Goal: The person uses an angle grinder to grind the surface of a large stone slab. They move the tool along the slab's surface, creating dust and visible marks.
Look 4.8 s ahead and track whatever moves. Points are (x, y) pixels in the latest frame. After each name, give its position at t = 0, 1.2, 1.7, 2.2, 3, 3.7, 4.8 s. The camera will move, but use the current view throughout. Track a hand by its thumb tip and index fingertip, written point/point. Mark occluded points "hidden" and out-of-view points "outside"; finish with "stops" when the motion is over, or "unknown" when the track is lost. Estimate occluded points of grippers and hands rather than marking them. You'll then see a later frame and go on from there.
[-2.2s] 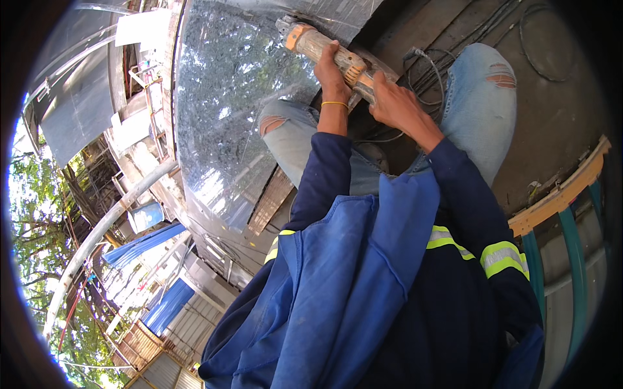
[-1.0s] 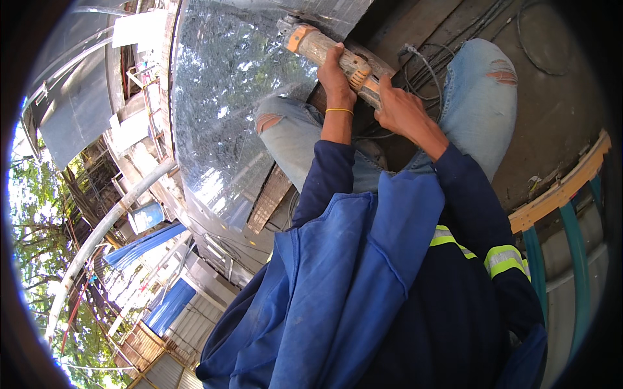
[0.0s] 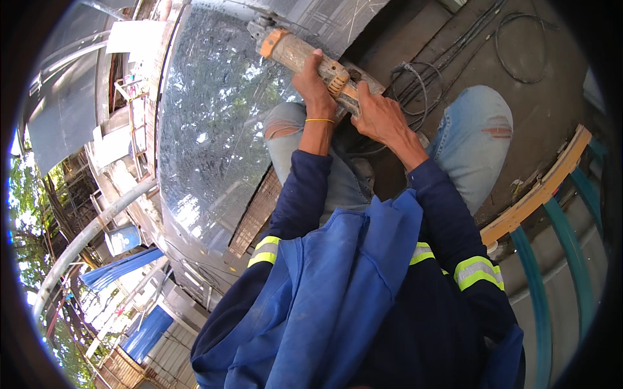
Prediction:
orange and grey angle grinder: (313, 65) (305, 66) (312, 63) (317, 63) (323, 63) (322, 65) (330, 70)
left hand: (317, 53)/(318, 54) (312, 58)/(314, 58) (315, 53)/(316, 56) (321, 54)/(321, 56) (329, 54)/(329, 56) (327, 55)/(327, 58) (334, 59)/(334, 61)
right hand: (356, 117)/(366, 97) (351, 107)/(356, 84) (343, 104)/(351, 87) (351, 104)/(358, 88) (362, 104)/(367, 89) (362, 106)/(367, 91) (370, 115)/(372, 99)

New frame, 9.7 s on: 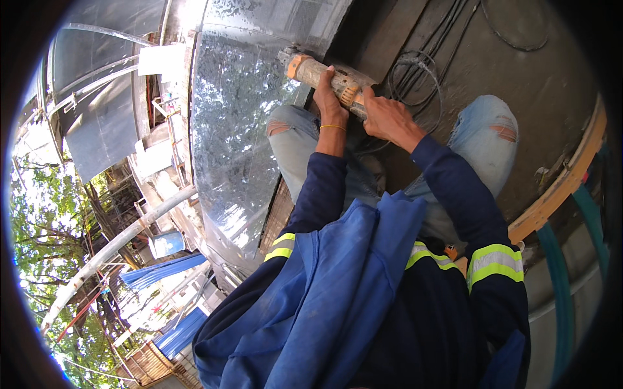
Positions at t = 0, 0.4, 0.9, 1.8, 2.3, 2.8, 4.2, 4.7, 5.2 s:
orange and grey angle grinder: (328, 79) (331, 82) (335, 83) (340, 85) (327, 79) (337, 84) (336, 81) (336, 84) (325, 75)
right hand: (372, 117)/(373, 100) (377, 118)/(377, 102) (379, 121)/(381, 106) (385, 128)/(388, 110) (373, 115)/(374, 100) (379, 125)/(384, 108) (376, 121)/(381, 102) (378, 125)/(385, 107) (367, 114)/(371, 91)

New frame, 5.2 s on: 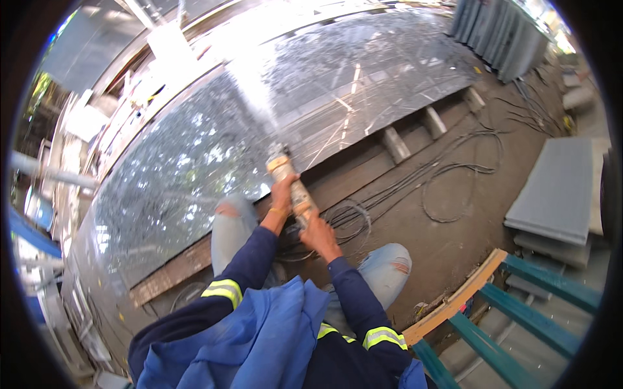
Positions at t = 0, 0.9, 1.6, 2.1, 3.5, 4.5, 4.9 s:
orange and grey angle grinder: (289, 185) (297, 198) (294, 189) (299, 199) stops
left hand: (296, 175)/(295, 178) (304, 187)/(303, 190) (301, 176)/(299, 179) (306, 189)/(305, 191) (296, 183)/(295, 184) (303, 186)/(301, 187) (301, 186)/(300, 187)
right hand: (303, 231)/(315, 216) (313, 245)/(324, 232) (309, 231)/(319, 219) (315, 246)/(325, 234) (309, 240)/(317, 229) stops

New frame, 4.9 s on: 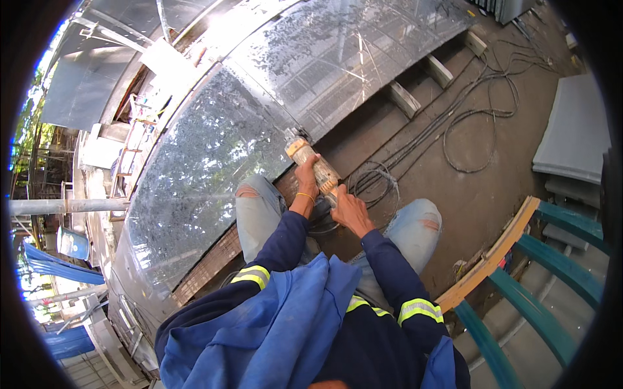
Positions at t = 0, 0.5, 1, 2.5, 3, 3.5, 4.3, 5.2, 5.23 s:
orange and grey angle grinder: (313, 165) (315, 165) (315, 166) (313, 164) (306, 164) (322, 158) (369, 142) (382, 138) (381, 137)
left hand: (317, 156)/(317, 157) (319, 156)/(318, 159) (319, 156)/(319, 159) (318, 154)/(318, 158) (308, 153)/(310, 155) (325, 148)/(329, 148) (293, 145)/(316, 146) (334, 145)/(345, 148) (340, 149)/(350, 153)
right hand: (335, 208)/(344, 195) (336, 209)/(345, 196) (336, 209)/(345, 197) (334, 208)/(344, 196) (327, 208)/(336, 194) (330, 210)/(335, 212) (359, 193)/(364, 195) (368, 189)/(373, 191) (369, 189)/(374, 191)

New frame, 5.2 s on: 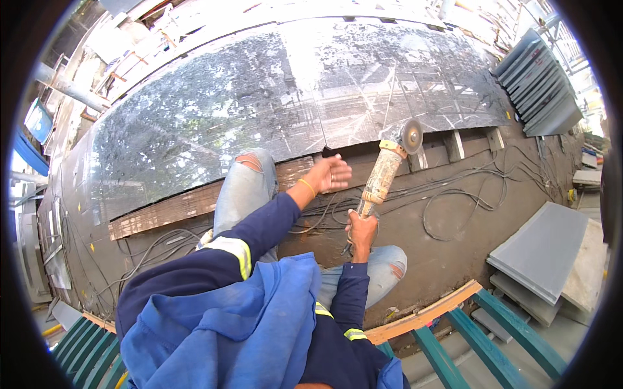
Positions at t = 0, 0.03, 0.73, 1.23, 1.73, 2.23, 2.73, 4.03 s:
orange and grey angle grinder: (385, 172) (383, 171) (341, 164) (342, 157) (335, 164) (339, 162) (322, 166) (251, 277)
left hand: (338, 155)/(344, 162) (342, 162)/(347, 169) (350, 167)/(348, 165) (347, 160)/(349, 158) (342, 162)/(345, 162) (347, 166)/(350, 165) (332, 170)/(337, 173) (267, 267)/(289, 246)
right hand: (350, 209)/(353, 213) (351, 209)/(354, 213) (323, 209)/(330, 209) (326, 201)/(324, 198) (329, 202)/(324, 196) (316, 206)/(324, 202) (298, 241)/(308, 230) (419, 276)/(417, 258)

